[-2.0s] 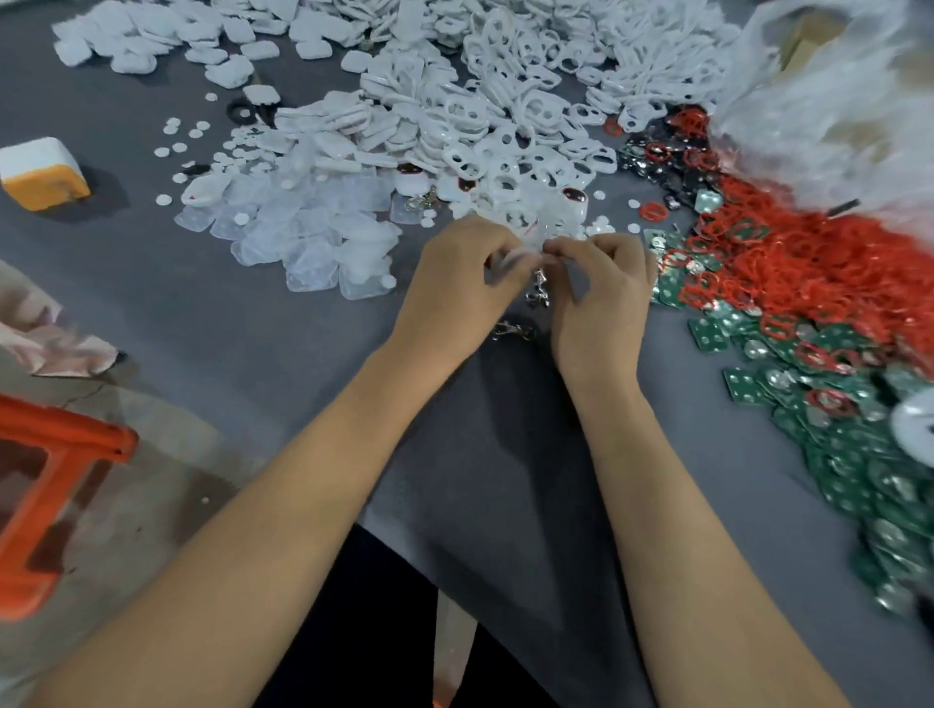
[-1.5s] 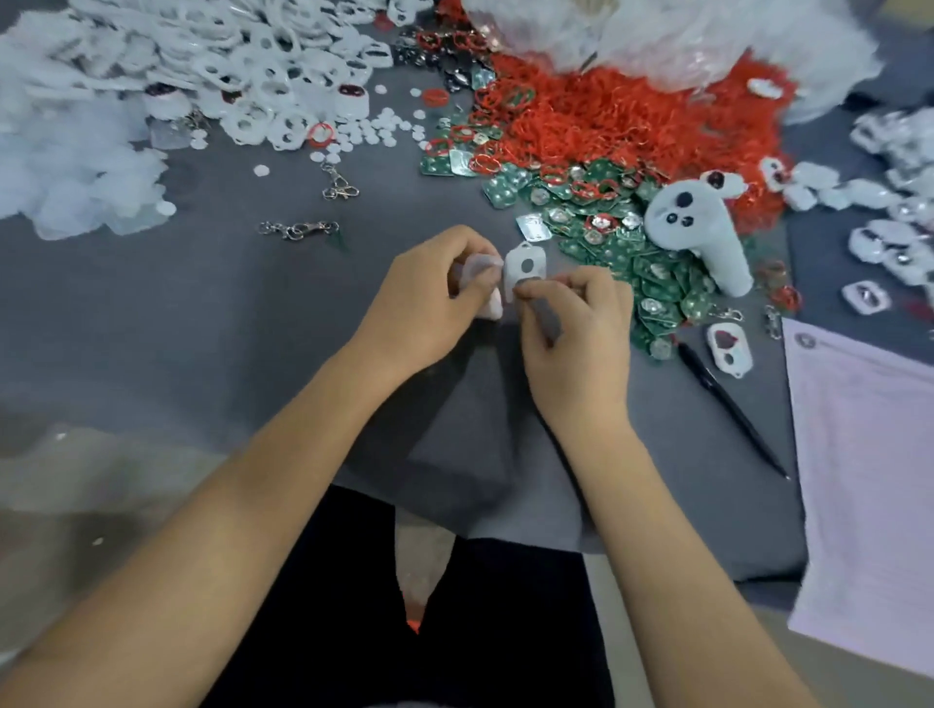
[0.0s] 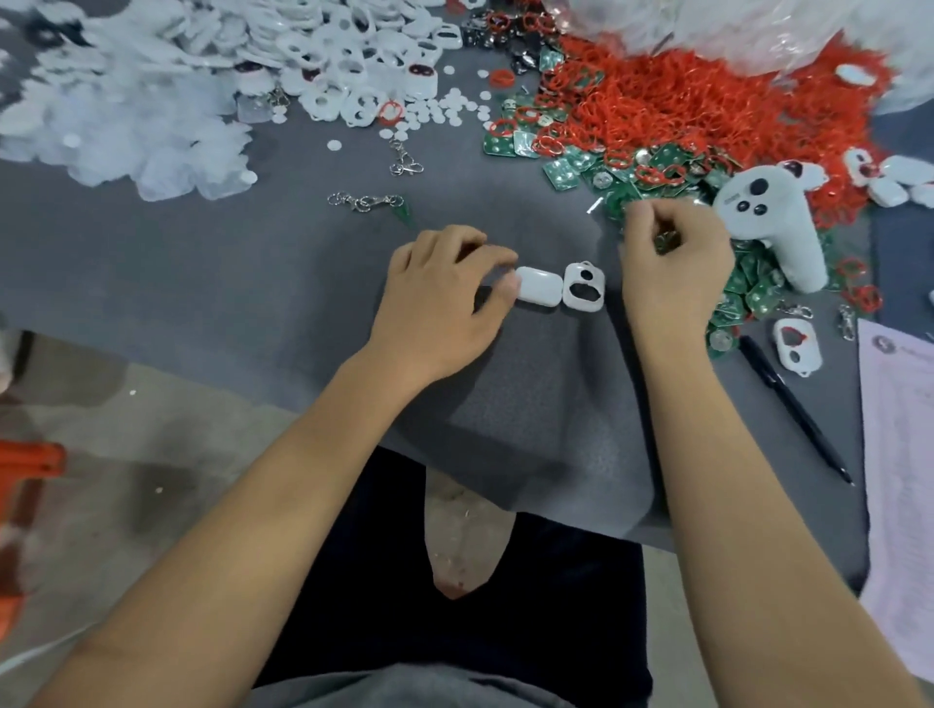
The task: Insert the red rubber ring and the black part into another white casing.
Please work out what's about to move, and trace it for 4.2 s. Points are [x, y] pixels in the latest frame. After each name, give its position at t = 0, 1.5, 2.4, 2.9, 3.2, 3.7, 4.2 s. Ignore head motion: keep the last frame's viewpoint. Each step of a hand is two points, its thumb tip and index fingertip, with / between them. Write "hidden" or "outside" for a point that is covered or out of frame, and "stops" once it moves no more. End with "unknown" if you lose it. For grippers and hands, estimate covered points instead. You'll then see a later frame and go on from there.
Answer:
green circuit board with battery: [665, 238] [567, 330] stops
left hand: [507, 276]/[506, 253] [485, 315]/[485, 295] [472, 279]/[455, 240] [470, 281]/[470, 254] [476, 283]/[477, 251] [474, 184]/[482, 178] [461, 142]/[465, 136]
right hand: [648, 210]/[635, 243] [569, 348]/[578, 344] [580, 295]/[577, 303] [593, 299]/[584, 306] [634, 288]/[618, 289] [559, 158]/[553, 153] [538, 100]/[536, 114]

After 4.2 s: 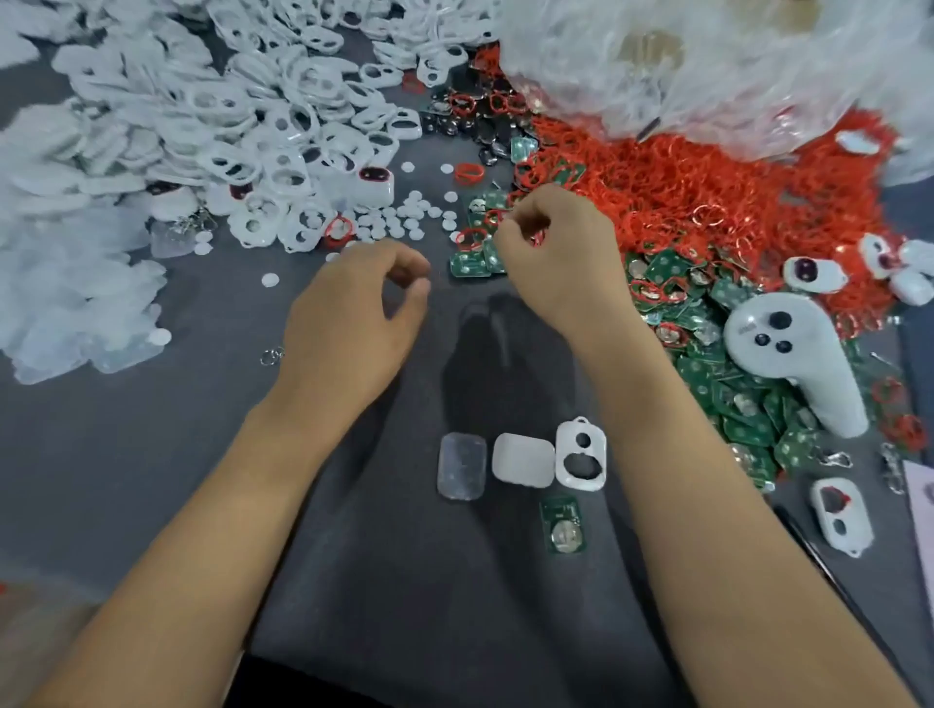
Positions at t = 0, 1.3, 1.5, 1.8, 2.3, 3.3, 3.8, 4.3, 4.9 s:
white casing front with two holes: [581, 454] [581, 454] [581, 454] [581, 454] [581, 454] [581, 454] [581, 454] [589, 445] [534, 384]
red rubber ring: hidden [532, 144] [538, 144] [537, 153] [521, 156] [621, 501] [677, 501] [687, 495] [581, 446]
left hand: [421, 280]/[427, 271] [508, 154]/[508, 143] [496, 151]/[497, 145] [492, 144]/[498, 126] [483, 86]/[473, 87] [512, 560]/[511, 573] [594, 567]/[583, 567] [613, 509]/[606, 498] [564, 425]/[536, 383]
right hand: [511, 223]/[511, 237] [547, 132]/[540, 124] [551, 135]/[546, 128] [548, 147]/[543, 140] [520, 148]/[532, 145] [631, 493]/[652, 515] [684, 501]/[693, 532] [698, 492]/[710, 517] [616, 420]/[625, 392]

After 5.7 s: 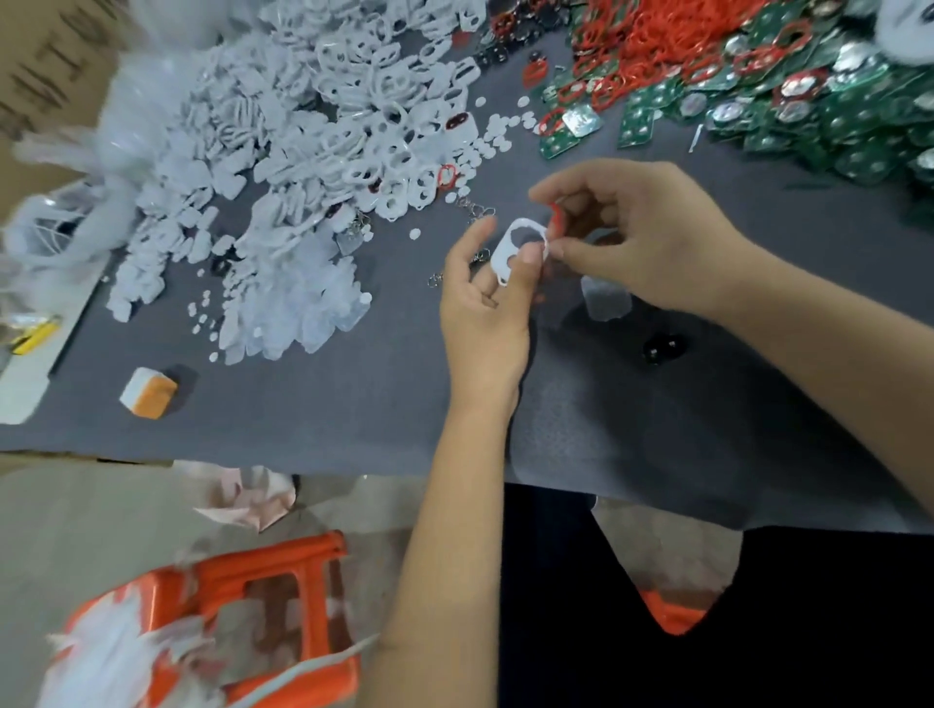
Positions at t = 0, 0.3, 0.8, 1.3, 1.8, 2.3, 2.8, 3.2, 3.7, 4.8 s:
white casing front with two holes: [518, 251] [515, 262] [501, 245] [516, 254] [524, 255] [525, 253] [524, 248] [530, 245] [512, 239] [545, 230]
red rubber ring: [558, 222] [563, 222] [554, 229] [545, 247] [547, 241] [546, 244] [545, 234] [544, 235] [546, 229] [546, 227]
left hand: [530, 249]/[497, 224] [542, 279]/[506, 242] [482, 247]/[526, 258] [493, 244]/[541, 245] [508, 243]/[533, 240] [517, 239]/[541, 235] [526, 247]/[522, 232] [521, 247]/[526, 221] [488, 250]/[506, 233] [545, 263]/[535, 221]
right hand: [557, 247]/[536, 203] [564, 246]/[548, 214] [556, 251]/[534, 216] [553, 269]/[542, 230] [561, 265]/[541, 229] [559, 262]/[539, 224] [555, 256]/[543, 212] [553, 251]/[546, 216] [553, 253]/[541, 209] [535, 243]/[564, 216]

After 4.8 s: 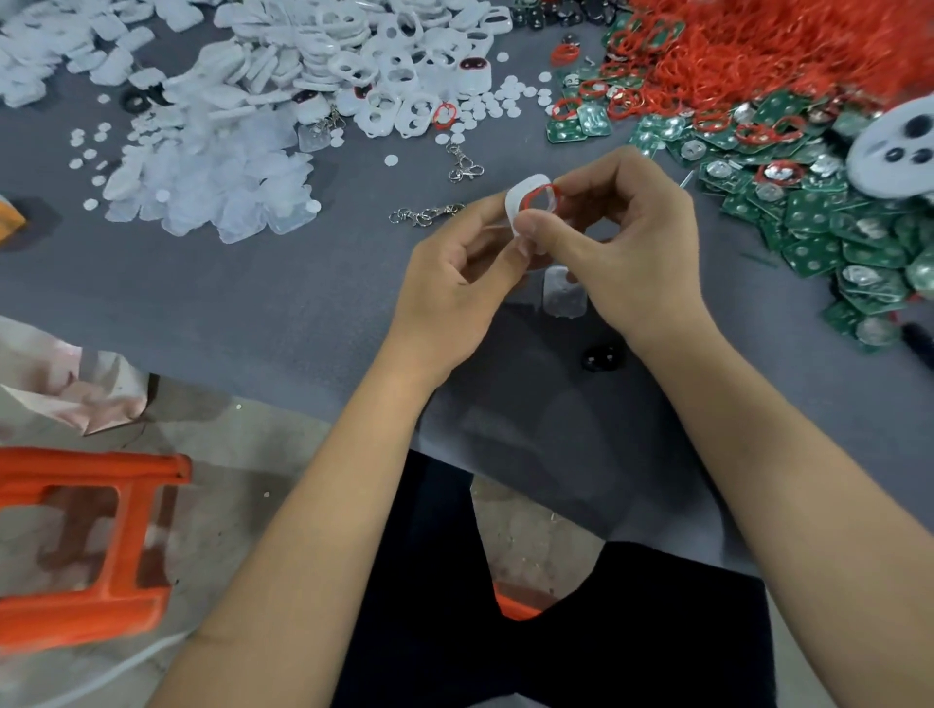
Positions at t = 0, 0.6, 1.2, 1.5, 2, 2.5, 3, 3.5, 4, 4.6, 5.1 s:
white casing front with two holes: [530, 207] [524, 199] [484, 181] [436, 189] [436, 219] [437, 239] [442, 231] stops
red rubber ring: [539, 200] [533, 196] [495, 182] [446, 186] [443, 208] [448, 225] [449, 221] [449, 223] [451, 222] [448, 221] [448, 214]
left hand: [523, 237]/[528, 191] [520, 241]/[527, 198] [475, 230]/[482, 199] [430, 239]/[439, 211] [407, 216]/[451, 227] [414, 236]/[430, 204] [427, 224]/[447, 219] [420, 228]/[442, 239] [415, 231]/[445, 240] [415, 235]/[443, 251] [416, 230]/[442, 247]
right hand: [523, 211]/[559, 196] [522, 215]/[551, 203] [483, 194]/[514, 187] [435, 200]/[467, 190] [428, 217]/[468, 208] [429, 240]/[472, 222] [430, 229]/[477, 221] [435, 238]/[477, 224] [437, 235]/[471, 218] [442, 237]/[464, 232] [449, 231]/[461, 230]

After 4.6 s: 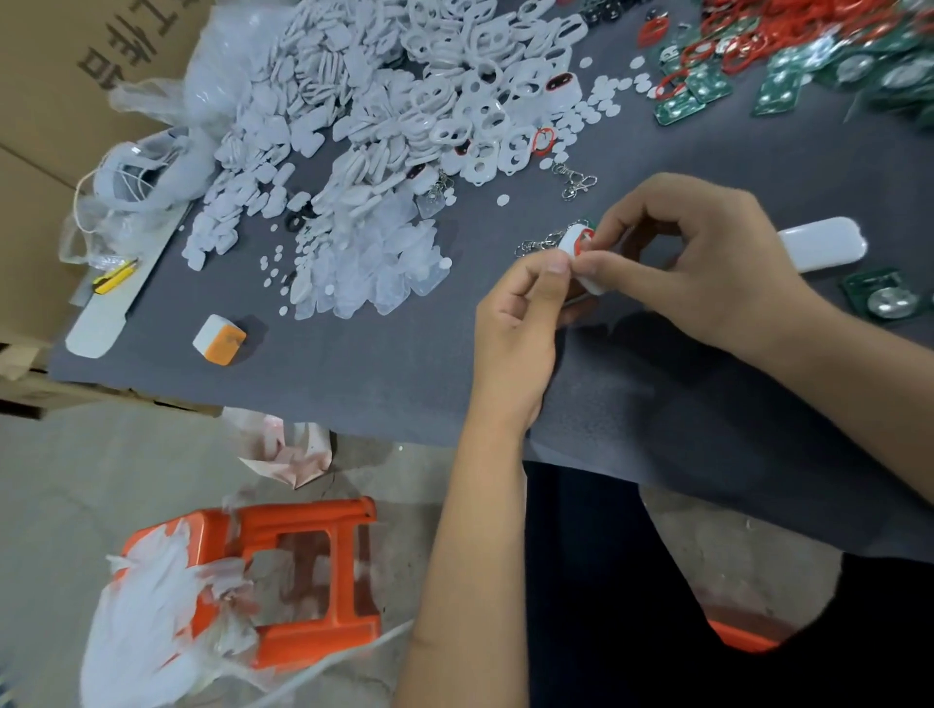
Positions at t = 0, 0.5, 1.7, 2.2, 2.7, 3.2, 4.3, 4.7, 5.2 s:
left hand: [551, 265]/[584, 272] [552, 260]/[581, 269] [554, 259]/[582, 265] [554, 264]/[584, 267] [554, 263]/[583, 267] [550, 261]/[581, 269] [554, 255]/[581, 259] [553, 258]/[578, 235] [555, 252]/[589, 242]
right hand: [581, 260]/[601, 248] [586, 252]/[597, 247] [584, 256]/[591, 222] [583, 260]/[595, 228] [579, 260]/[595, 233] [578, 263]/[591, 229] [585, 259]/[605, 229] [581, 259]/[609, 228] [576, 259]/[610, 236]

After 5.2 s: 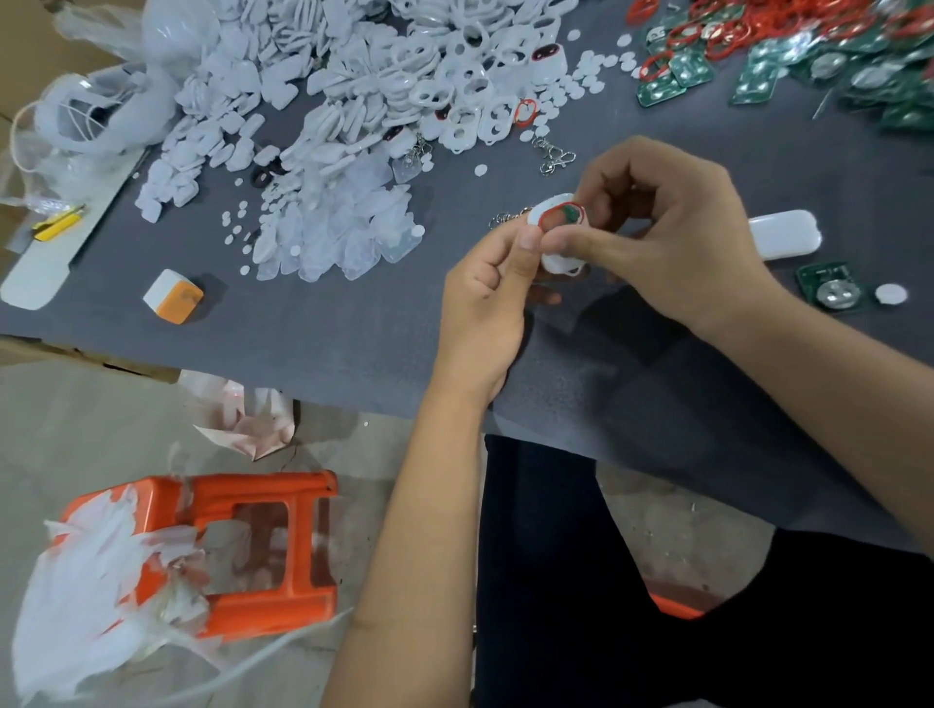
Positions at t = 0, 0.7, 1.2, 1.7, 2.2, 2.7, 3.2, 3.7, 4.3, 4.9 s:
red rubber ring: [562, 217] [544, 217] [538, 220] [560, 230] [546, 227] [556, 223] stops
left hand: [527, 223]/[562, 215] [511, 225]/[548, 218] [528, 238]/[542, 219] [547, 235]/[567, 228] [541, 242]/[558, 224] [549, 237]/[576, 218] [555, 245]/[545, 238] [550, 245]/[555, 236] [547, 241]/[557, 241] [551, 237]/[562, 236]
right hand: [547, 230]/[583, 210] [566, 226]/[566, 204] [559, 221]/[560, 195] [582, 228]/[571, 241] [569, 222]/[546, 245] [575, 228]/[558, 243] [578, 233]/[563, 241] [574, 249]/[578, 241] [566, 248]/[566, 247] [575, 245]/[571, 251]

